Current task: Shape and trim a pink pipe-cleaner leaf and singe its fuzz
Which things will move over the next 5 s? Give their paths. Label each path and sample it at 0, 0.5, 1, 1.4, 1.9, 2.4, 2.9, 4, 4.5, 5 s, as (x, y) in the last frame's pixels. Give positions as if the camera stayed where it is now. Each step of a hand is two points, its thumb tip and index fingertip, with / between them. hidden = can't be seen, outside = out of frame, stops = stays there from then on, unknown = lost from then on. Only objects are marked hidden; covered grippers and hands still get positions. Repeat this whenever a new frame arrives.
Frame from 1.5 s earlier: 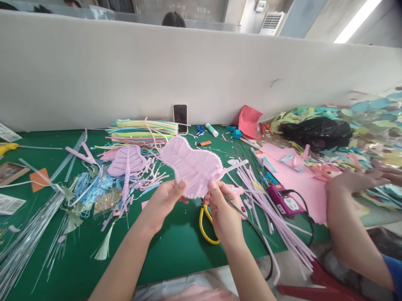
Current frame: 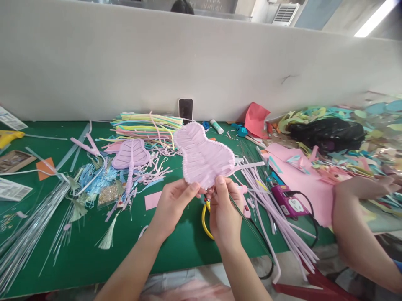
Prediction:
pink pipe-cleaner leaf with green wire stem: (203, 156) (205, 155) (178, 160) (168, 155) (174, 162) (170, 172) (175, 173) (178, 172) (181, 173) (208, 163)
left hand: (204, 186)/(207, 190) (202, 187)/(208, 191) (170, 168)/(166, 152) (170, 166)/(168, 165) (176, 172)/(174, 171) (188, 176)/(181, 174) (190, 177)/(185, 176) (192, 177)/(186, 177) (192, 178)/(184, 176) (173, 184)/(165, 174)
right hand: (218, 176)/(214, 187) (222, 174)/(217, 187) (197, 181)/(198, 190) (194, 209)/(177, 230) (196, 186)/(195, 190) (197, 191)/(195, 196) (202, 190)/(197, 197) (195, 188)/(193, 199) (186, 196)/(187, 203) (199, 190)/(203, 197)

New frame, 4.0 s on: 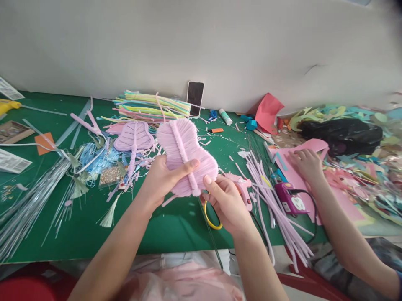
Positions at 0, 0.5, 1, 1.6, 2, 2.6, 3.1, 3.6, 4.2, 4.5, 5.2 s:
pink pipe-cleaner leaf with green wire stem: (186, 158) (188, 159) (218, 152) (213, 138) (217, 136) (212, 126) (220, 128) (233, 132) (211, 144) (224, 136) (213, 132)
left hand: (201, 165)/(193, 164) (200, 165)/(191, 163) (180, 170)/(171, 159) (197, 185)/(202, 193) (198, 188)/(204, 198) (193, 190)/(200, 196) (193, 193)/(202, 203) (202, 196)/(209, 206) (198, 181)/(194, 169) (202, 184)/(197, 180) (204, 170)/(203, 175)
right hand: (203, 176)/(199, 187) (193, 183)/(192, 190) (206, 178)/(208, 186) (210, 171)/(210, 179) (205, 176)/(207, 184) (209, 183)/(204, 182) (213, 185)/(205, 181) (216, 182)/(211, 176) (214, 178)/(208, 181) (217, 178)/(211, 181) (219, 182)/(211, 176)

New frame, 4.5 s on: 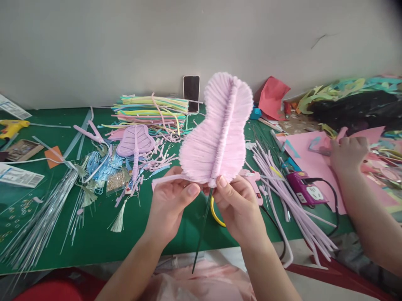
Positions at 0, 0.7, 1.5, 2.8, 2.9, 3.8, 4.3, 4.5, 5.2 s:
pink pipe-cleaner leaf with green wire stem: (220, 130) (208, 127) (214, 104) (221, 98) (222, 101) (228, 113) (222, 118) (221, 116) (210, 114)
left hand: (201, 184)/(197, 179) (201, 170)/(202, 175) (201, 173)/(200, 183) (206, 171)/(201, 187) (206, 171)/(202, 187) (211, 172)/(208, 185) (210, 172)/(208, 189) (211, 172)/(207, 187) (212, 170)/(203, 190)
right hand: (217, 176)/(212, 180) (219, 180)/(211, 175) (216, 175)/(217, 179) (210, 179)/(206, 175) (210, 178)/(205, 172) (210, 183)/(213, 168) (210, 184)/(214, 167) (211, 187)/(214, 168) (211, 180)/(210, 165)

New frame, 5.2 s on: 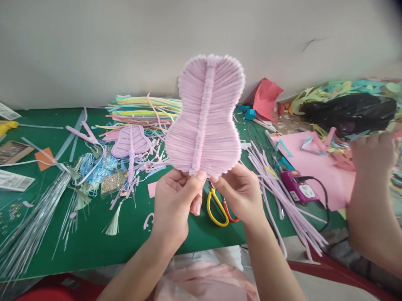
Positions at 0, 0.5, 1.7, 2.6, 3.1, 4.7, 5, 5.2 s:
pink pipe-cleaner leaf with green wire stem: (204, 116) (210, 121) (212, 114) (200, 117) (203, 116) (199, 139) (193, 141) (187, 135)
left hand: (206, 171)/(198, 191) (206, 173)/(201, 186) (208, 176)/(194, 198) (204, 174)/(195, 188) (205, 177)/(192, 197) (191, 156)/(197, 184) unknown
right hand: (205, 181)/(205, 165) (203, 183)/(207, 167) (214, 188)/(202, 172) (208, 187)/(198, 183) (209, 193)/(207, 194) (200, 187)/(196, 181) (195, 187)/(190, 185) (191, 184)/(188, 179)

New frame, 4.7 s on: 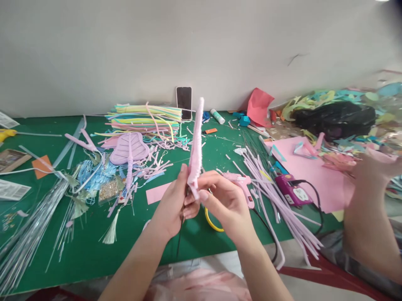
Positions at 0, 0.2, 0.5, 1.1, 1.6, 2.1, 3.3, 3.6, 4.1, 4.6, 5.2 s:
pink pipe-cleaner leaf with green wire stem: (197, 146) (192, 148) (185, 142) (203, 145) (219, 137) (220, 134) (233, 133) (227, 136) (214, 128) (193, 129) (210, 136)
right hand: (198, 192)/(195, 186) (194, 192)/(189, 190) (190, 189)/(187, 184) (190, 197)/(199, 193) (227, 192)/(210, 180) (214, 194)/(207, 183) (205, 197)/(208, 178) (203, 203)/(204, 191) (206, 191)/(212, 176) (206, 183)/(214, 175) (213, 189)/(207, 184)

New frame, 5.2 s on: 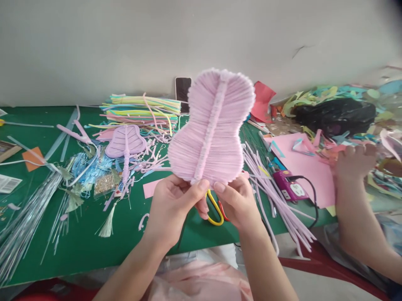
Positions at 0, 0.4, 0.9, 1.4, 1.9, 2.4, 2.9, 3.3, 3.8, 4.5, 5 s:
pink pipe-cleaner leaf with green wire stem: (211, 128) (218, 127) (199, 126) (190, 133) (197, 141) (197, 138) (207, 139) (209, 135) (177, 129) (184, 132) (178, 131)
left hand: (210, 180)/(205, 190) (208, 179)/(203, 183) (203, 174)/(201, 184) (205, 179)/(199, 188) (204, 172)/(204, 180) (203, 175)/(198, 174) (207, 183)/(195, 161) (207, 181)/(195, 166) (200, 173)/(193, 170) (200, 172)/(188, 162) (201, 175)/(191, 171)
right hand: (212, 183)/(206, 178) (204, 186)/(203, 185) (206, 186)/(199, 179) (201, 189)/(199, 178) (214, 175)/(203, 170) (203, 182)/(200, 177) (198, 185)/(197, 187) (200, 190)/(198, 178) (203, 177)/(200, 183) (201, 178)/(200, 181) (207, 175)/(204, 182)

